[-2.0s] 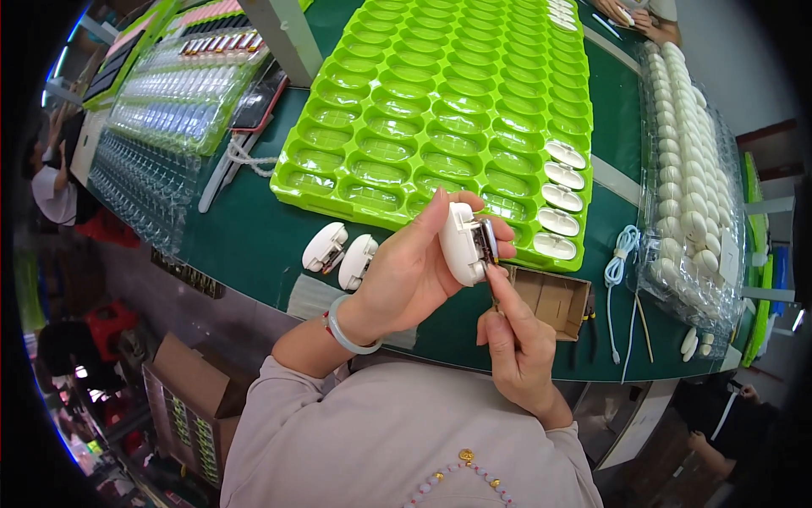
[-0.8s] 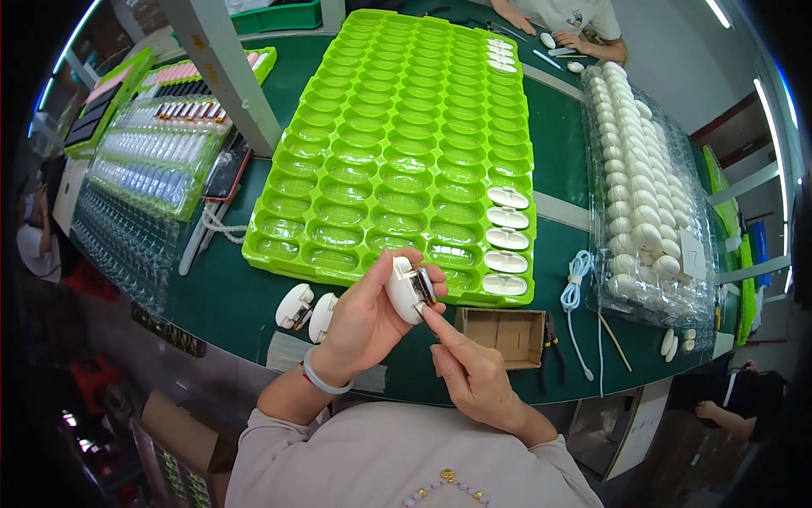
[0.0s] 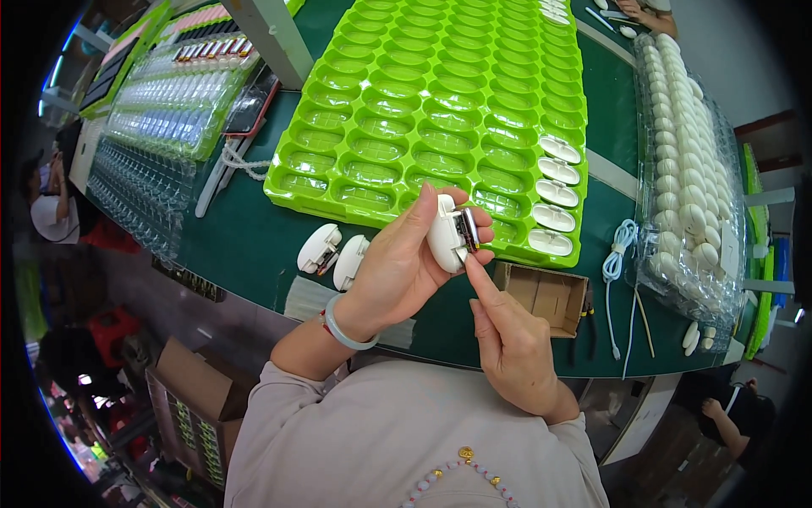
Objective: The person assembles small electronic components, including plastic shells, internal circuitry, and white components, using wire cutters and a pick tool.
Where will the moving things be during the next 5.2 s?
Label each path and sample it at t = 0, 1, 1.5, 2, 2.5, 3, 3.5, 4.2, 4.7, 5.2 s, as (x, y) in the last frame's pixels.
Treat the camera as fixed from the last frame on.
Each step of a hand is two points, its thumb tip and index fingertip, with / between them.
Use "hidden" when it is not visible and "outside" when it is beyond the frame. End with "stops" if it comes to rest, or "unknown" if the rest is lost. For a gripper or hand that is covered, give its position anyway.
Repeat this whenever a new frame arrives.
white oval case lid: (443, 236) (431, 238) (418, 236) (246, 185) (400, 195) (435, 202) (455, 216) (477, 250) (477, 243) (466, 223)
white case insert with circuitry: (466, 231) (451, 236) (441, 231) (251, 163) (422, 192) (451, 202) (468, 223) (492, 259) (490, 254) (482, 232)
black and yellow wire cutters: (589, 315) (589, 315) (589, 315) (589, 315) (589, 315) (589, 315) (589, 315) (607, 333) (623, 301) (614, 246)
white pick tool: hidden hidden hidden hidden (633, 300) (613, 314) (622, 323) (623, 308) stops
left hand: (418, 187)/(464, 199) (412, 206)/(445, 209) (386, 205)/(427, 197) (206, 166)/(252, 139) (376, 151)/(410, 150) (429, 169)/(455, 169) (449, 181)/(473, 203) (482, 223)/(499, 226) (500, 285)/(503, 238) (488, 259)/(489, 218)
right hand: (474, 311)/(474, 259) (460, 316)/(463, 265) (446, 306)/(457, 258) (466, 335)/(473, 282) (622, 298)/(639, 293) (608, 282)/(618, 281) (616, 296)/(624, 296) (586, 344)/(607, 341) (600, 323)/(597, 314) (606, 297)/(605, 261)

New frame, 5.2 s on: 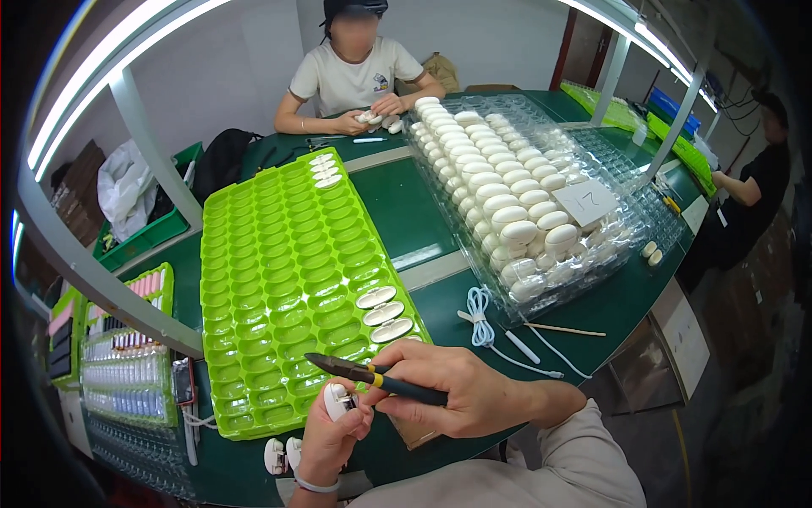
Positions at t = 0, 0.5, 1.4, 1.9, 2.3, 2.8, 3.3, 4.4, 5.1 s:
white oval case lid: (334, 403) (308, 362) (252, 352) (260, 338) (254, 356) (291, 332) (309, 340) (332, 367) (384, 421)
white case insert with circuitry: (348, 401) (323, 367) (268, 359) (274, 347) (271, 361) (306, 335) (324, 339) hidden (397, 419)
black and yellow wire cutters: (377, 378) (392, 305) (323, 341) (340, 325) (332, 359) (372, 348) (367, 355) (466, 397) (410, 395)
left hand: (361, 415)/(349, 388) (334, 387)/(329, 349) (282, 372)/(273, 334) (284, 361)/(278, 322) (278, 379)/(271, 340) (339, 361)/(312, 317) (344, 361)/(324, 324) (365, 380)/(351, 375) (369, 399)/(407, 391)
right hand: (391, 411)/(372, 394) (396, 344)/(390, 336) (350, 370)/(343, 349) (351, 357)/(358, 342) (354, 384)/(344, 369) (386, 374)/(378, 353) (375, 380)/(376, 358) (480, 416)/(482, 397) (406, 442)/(389, 396)

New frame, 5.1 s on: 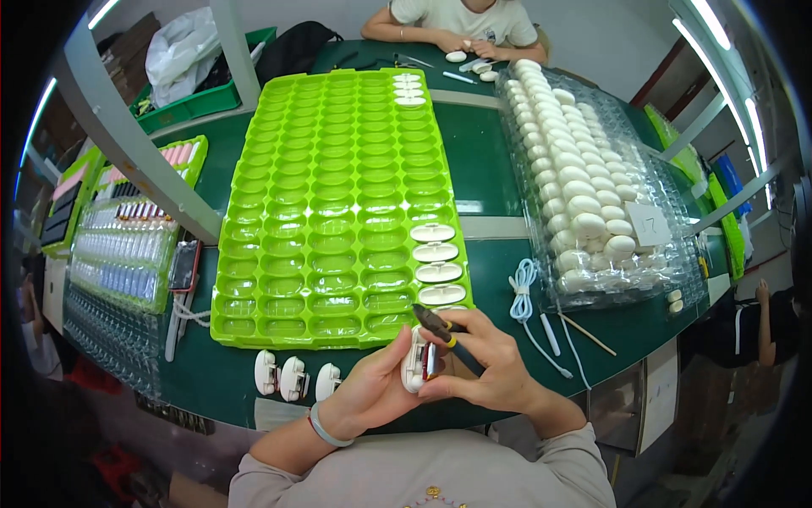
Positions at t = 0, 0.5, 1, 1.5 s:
white oval case lid: (411, 361) (429, 357) (428, 355) (414, 333)
white case insert with circuitry: (426, 362) (448, 361) (447, 358) (459, 349)
black and yellow wire cutters: (450, 340) (471, 342) (473, 341) (500, 345)
left hand: (402, 331)/(446, 335) (435, 367)/(449, 339) (438, 382)/(436, 328) (435, 368)/(429, 313)
right hand: (426, 390)/(428, 335) (447, 391)/(451, 340) (448, 389)/(460, 345) (460, 379)/(474, 344)

